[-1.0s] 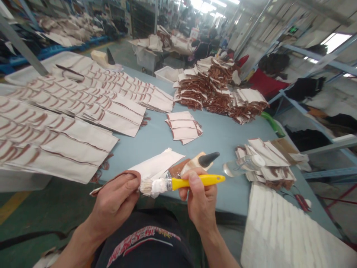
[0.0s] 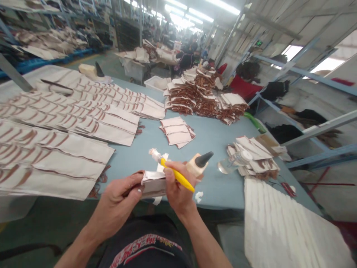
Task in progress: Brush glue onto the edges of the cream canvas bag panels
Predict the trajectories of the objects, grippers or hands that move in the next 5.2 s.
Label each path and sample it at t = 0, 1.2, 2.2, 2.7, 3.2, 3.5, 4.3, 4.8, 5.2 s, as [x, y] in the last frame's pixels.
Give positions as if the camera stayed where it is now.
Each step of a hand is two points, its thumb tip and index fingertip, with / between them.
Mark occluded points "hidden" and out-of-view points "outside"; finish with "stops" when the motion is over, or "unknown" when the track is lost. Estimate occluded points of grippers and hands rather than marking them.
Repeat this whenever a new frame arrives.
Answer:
yellow-handled glue brush: [172, 171] [169, 164] [174, 164] [185, 161] [189, 166] [196, 162] [181, 144] [170, 138] [178, 166]
cream canvas bag with brown lining: [153, 185] [133, 189] [144, 170] [155, 177] [161, 178] [163, 177] [152, 181] [145, 177] [146, 195]
left hand: [142, 183]/[153, 183] [123, 179]/[127, 187] [139, 175]/[146, 179] [152, 168]/[150, 167] [161, 167]/[156, 166] [159, 169]/[154, 166] [139, 169]/[144, 167] [135, 185]/[145, 186] [138, 185]/[141, 190]
right hand: [171, 168]/[166, 166] [178, 149]/[170, 161] [179, 151]/[172, 164] [192, 154]/[182, 161] [186, 164]/[178, 166] [193, 163]/[185, 163] [177, 139]/[171, 142] [167, 133]/[164, 137] [185, 156]/[177, 166]

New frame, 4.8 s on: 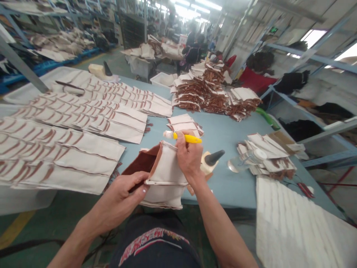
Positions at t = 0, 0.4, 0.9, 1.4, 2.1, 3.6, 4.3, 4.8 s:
yellow-handled glue brush: [182, 137] [193, 166] [189, 171] [185, 167] [210, 155] [185, 141] [189, 141] [185, 160]
cream canvas bag with brown lining: [159, 176] [160, 194] [165, 187] [168, 194] [175, 177] [168, 163] [162, 171] [155, 165]
left hand: [150, 184]/[159, 185] [152, 184]/[155, 189] [155, 187]/[158, 185] [154, 183]/[160, 181] [166, 167]/[167, 165] [164, 151]/[167, 154] [149, 172]/[154, 180] [150, 171]/[158, 176]
right hand: [180, 132]/[176, 136] [201, 156]/[191, 166] [198, 160]/[187, 170] [197, 157]/[184, 168] [219, 151]/[204, 156] [182, 138]/[176, 139] [187, 135]/[181, 141] [192, 151]/[182, 161]

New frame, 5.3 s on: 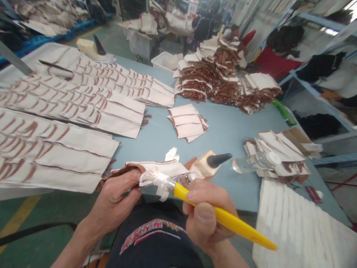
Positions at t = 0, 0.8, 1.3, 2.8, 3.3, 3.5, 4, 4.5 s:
yellow-handled glue brush: [190, 181] [206, 171] [214, 196] [179, 190] [199, 217] [175, 214] [198, 194] [184, 218]
cream canvas bag with brown lining: [151, 173] [160, 175] [166, 191] [155, 193] [153, 187] [155, 182] [149, 187] [144, 173]
left hand: [138, 182]/[145, 194] [151, 169]/[158, 165] [160, 185]/[158, 179] [147, 183]/[146, 175] [143, 180]/[145, 171] [150, 181]/[156, 177] [132, 187]/[140, 195] [127, 197]/[133, 207]

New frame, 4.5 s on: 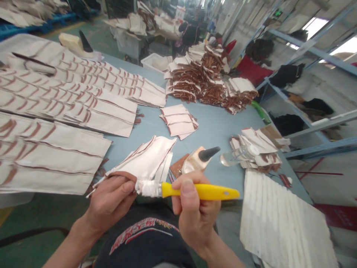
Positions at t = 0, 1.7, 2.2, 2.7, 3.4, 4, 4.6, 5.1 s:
yellow-handled glue brush: [184, 191] [165, 146] [184, 153] [159, 199] [176, 190] [176, 190] [160, 144] [180, 148]
cream canvas bag with brown lining: [144, 164] [147, 189] [149, 176] [148, 170] [135, 162] [139, 163] [142, 179] [153, 173]
left hand: [129, 185]/[135, 194] [124, 201]/[127, 220] [139, 174]/[144, 177] [139, 173]/[136, 189] [131, 181]/[132, 198] [134, 184]/[135, 198] [142, 201]/[148, 215] [134, 187]/[136, 187]
right hand: [180, 182]/[169, 189] [160, 143]/[155, 144] [176, 155]/[168, 152] [142, 200]/[134, 201] [172, 184]/[162, 189] [177, 185]/[164, 191] [155, 145]/[149, 144] [175, 148]/[166, 146]

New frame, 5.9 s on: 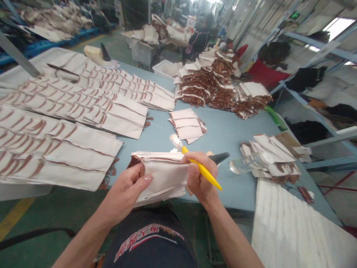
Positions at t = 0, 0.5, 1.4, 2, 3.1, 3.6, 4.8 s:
yellow-handled glue brush: [194, 162] [172, 197] [202, 183] [188, 199] [176, 151] [181, 193] [190, 184]
cream canvas bag with brown lining: [163, 176] [158, 171] [151, 163] [153, 165] [162, 180] [161, 172] [156, 159]
right hand: [190, 165]/[180, 162] [158, 194]/[150, 195] [198, 181]/[186, 182] [193, 190]/[180, 199] [171, 149]/[163, 148] [168, 196]/[161, 198] [192, 173]/[179, 184]

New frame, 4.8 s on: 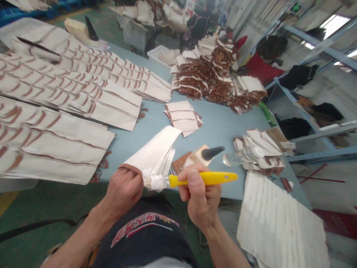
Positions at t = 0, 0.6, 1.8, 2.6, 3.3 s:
yellow-handled glue brush: [189, 179] [180, 188] [231, 144] [200, 140] [168, 139]
cream canvas bag with brown lining: [152, 153] [152, 155] [179, 159] [168, 162] [124, 153]
left hand: [137, 176]/[141, 188] [142, 179]/[145, 185] [95, 153]/[104, 144] [145, 156]/[138, 159] [108, 148]/[107, 150]
right hand: [191, 168]/[177, 179] [187, 175]/[172, 187] [211, 134]/[207, 142] [189, 136]/[186, 140] [157, 138]/[158, 139]

